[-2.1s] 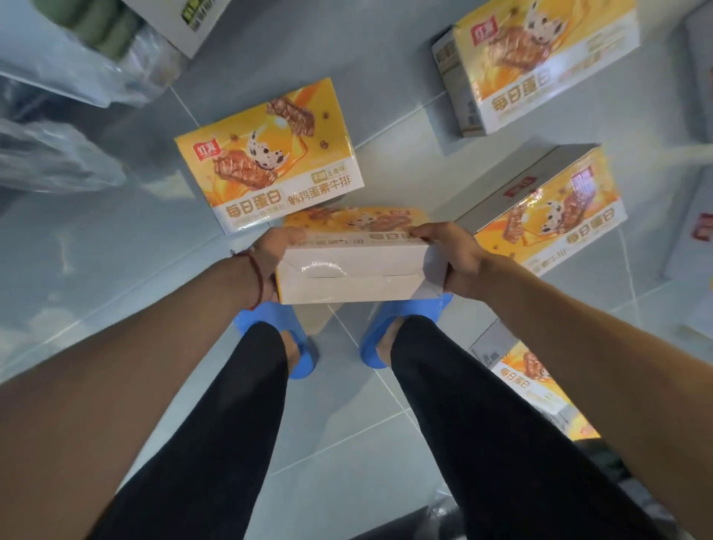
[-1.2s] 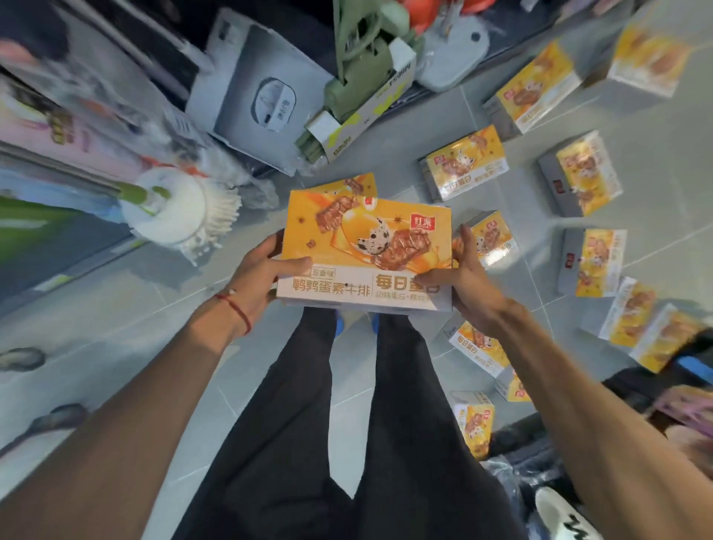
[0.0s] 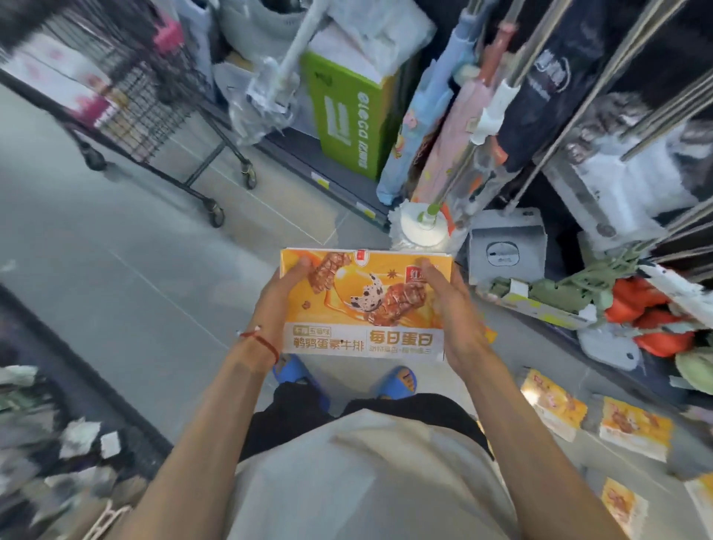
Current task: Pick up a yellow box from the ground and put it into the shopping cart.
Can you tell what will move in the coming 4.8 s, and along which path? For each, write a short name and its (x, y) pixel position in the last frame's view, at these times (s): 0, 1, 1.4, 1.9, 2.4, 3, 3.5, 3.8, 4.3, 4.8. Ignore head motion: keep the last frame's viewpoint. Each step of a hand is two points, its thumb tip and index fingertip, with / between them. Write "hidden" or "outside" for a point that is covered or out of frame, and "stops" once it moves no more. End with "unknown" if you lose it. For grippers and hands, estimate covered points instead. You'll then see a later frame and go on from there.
yellow and white snack box: (365, 304) (13, 160) outside outside outside outside (67, 17) (80, 40) (97, 66) (84, 51)
left hand: (311, 262)/(318, 271) outside outside outside outside outside (55, 23)/(67, 11) (69, 49)/(80, 36) (83, 72)/(95, 56) (60, 56)/(76, 47)
right hand: (418, 261)/(429, 251) (44, 107)/(76, 116) outside/(24, 34) outside outside (57, 9)/(103, 9) (81, 36)/(126, 44) (91, 59)/(135, 57) (107, 86)/(148, 81) (91, 77)/(118, 76)

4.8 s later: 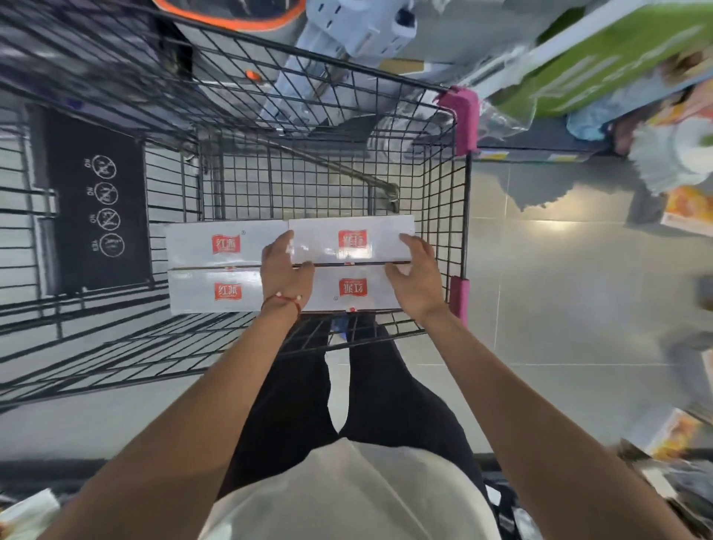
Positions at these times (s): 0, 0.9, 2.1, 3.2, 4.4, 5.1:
yellow and white snack box: (352, 239) (371, 247) stops
left hand: (306, 266)/(291, 234) (380, 327)/(401, 309) outside outside outside (693, 194)/(670, 193)
right hand: (390, 266)/(400, 236) (480, 419)/(498, 412) outside outside outside outside/(707, 206)

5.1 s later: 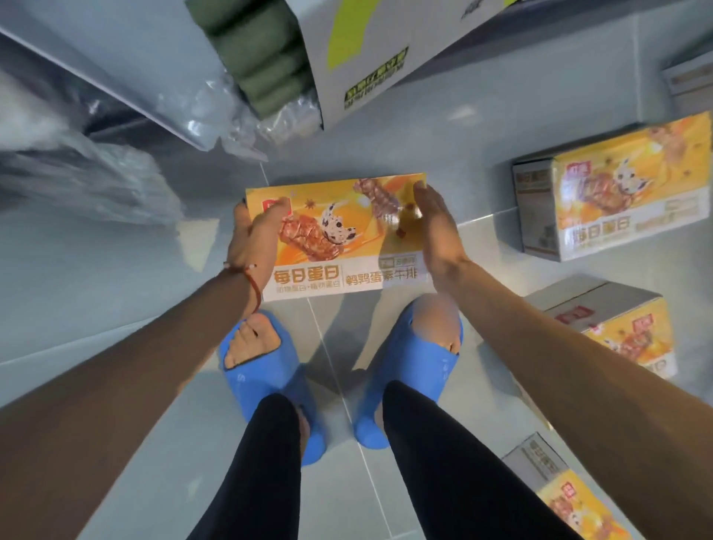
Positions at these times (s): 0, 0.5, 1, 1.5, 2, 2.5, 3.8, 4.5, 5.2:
yellow and white snack box: (340, 235) (324, 326) hidden hidden hidden hidden hidden hidden hidden
left hand: (287, 197)/(272, 197) (230, 307)/(221, 292) unknown
right hand: (409, 184)/(410, 189) (422, 229)/(398, 232) unknown

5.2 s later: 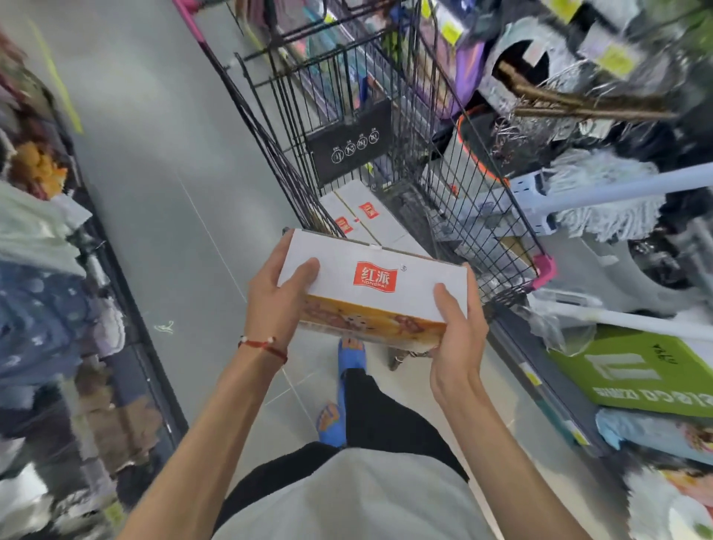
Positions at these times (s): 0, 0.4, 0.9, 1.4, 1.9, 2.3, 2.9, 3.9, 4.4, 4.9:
yellow and white snack box: (372, 289) (402, 204) (421, 158) (418, 163) (397, 193) (392, 203) (394, 202) (396, 202) (396, 202) hidden
left hand: (308, 262)/(297, 231) (355, 161)/(350, 142) (378, 115)/(386, 109) (393, 129)/(398, 130) (387, 163)/(384, 160) (384, 177)/(377, 167) (374, 184)/(377, 175) (419, 296)/(448, 290) (512, 500)/(535, 510) outside
right hand: (435, 287)/(462, 263) (449, 218)/(477, 203) (455, 171)/(484, 171) (440, 173)/(457, 174) (411, 206)/(435, 214) (409, 211)/(437, 221) (406, 216)/(429, 220) (421, 355)/(436, 347) outside outside

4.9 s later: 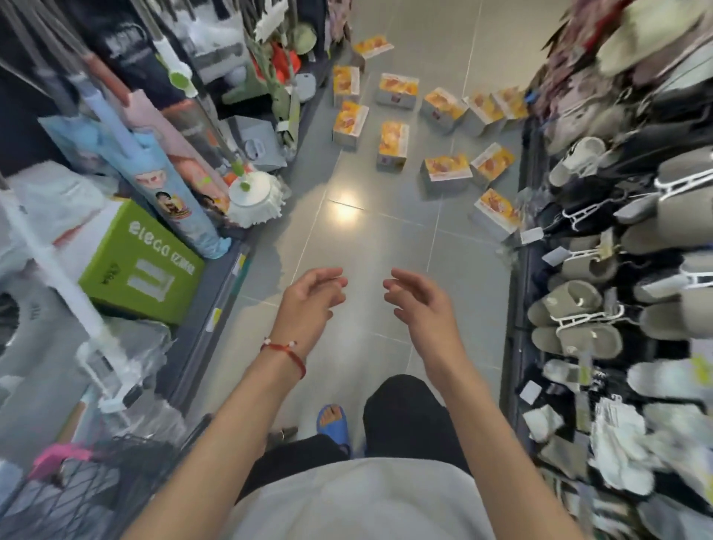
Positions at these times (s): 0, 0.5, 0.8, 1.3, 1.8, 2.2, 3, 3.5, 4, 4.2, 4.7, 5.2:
yellow and white snack box: (392, 144) (392, 144) (392, 144) (392, 144) (392, 144) (392, 144) (392, 141) (390, 150) (388, 143) (389, 146) (386, 137) (378, 83)
left hand: (337, 284)/(344, 271) (393, 135)/(398, 128) (420, 72)/(425, 65) (418, 17)/(423, 13) (409, 15)/(410, 15) (401, 62)/(400, 71) (374, 138)/(377, 146) (378, 149)/(381, 149) (379, 135)/(369, 139) (378, 134)/(368, 139) (374, 123)/(365, 130) (361, 60)/(347, 69)
right hand: (394, 289)/(389, 272) (437, 149)/(434, 141) (455, 90)/(452, 83) (458, 33)/(455, 30) (447, 24)/(443, 24) (434, 61)/(429, 63) (398, 125)/(401, 125) (388, 124)/(397, 123) (393, 117)/(400, 126) (397, 125)/(406, 128) (395, 112)/(399, 114) (387, 49)/(393, 50)

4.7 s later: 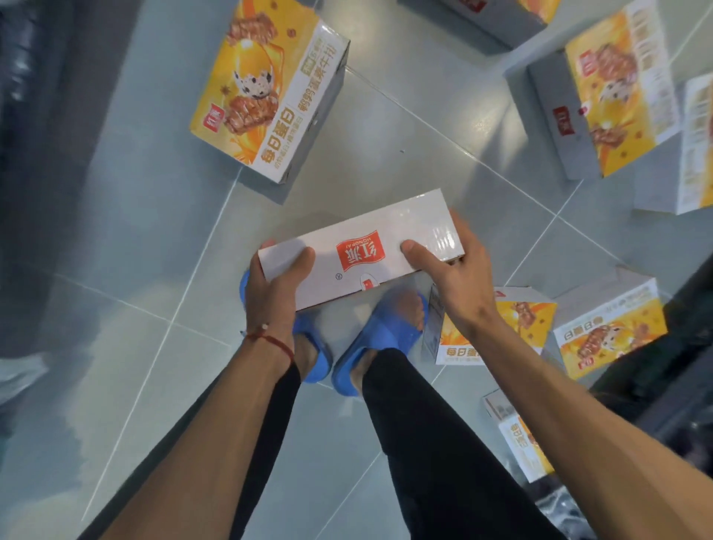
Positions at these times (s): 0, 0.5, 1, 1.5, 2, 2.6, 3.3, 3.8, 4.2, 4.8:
yellow and white snack box: (361, 249) (216, 487) hidden hidden hidden outside outside outside outside outside
left hand: (313, 250)/(284, 242) outside unknown

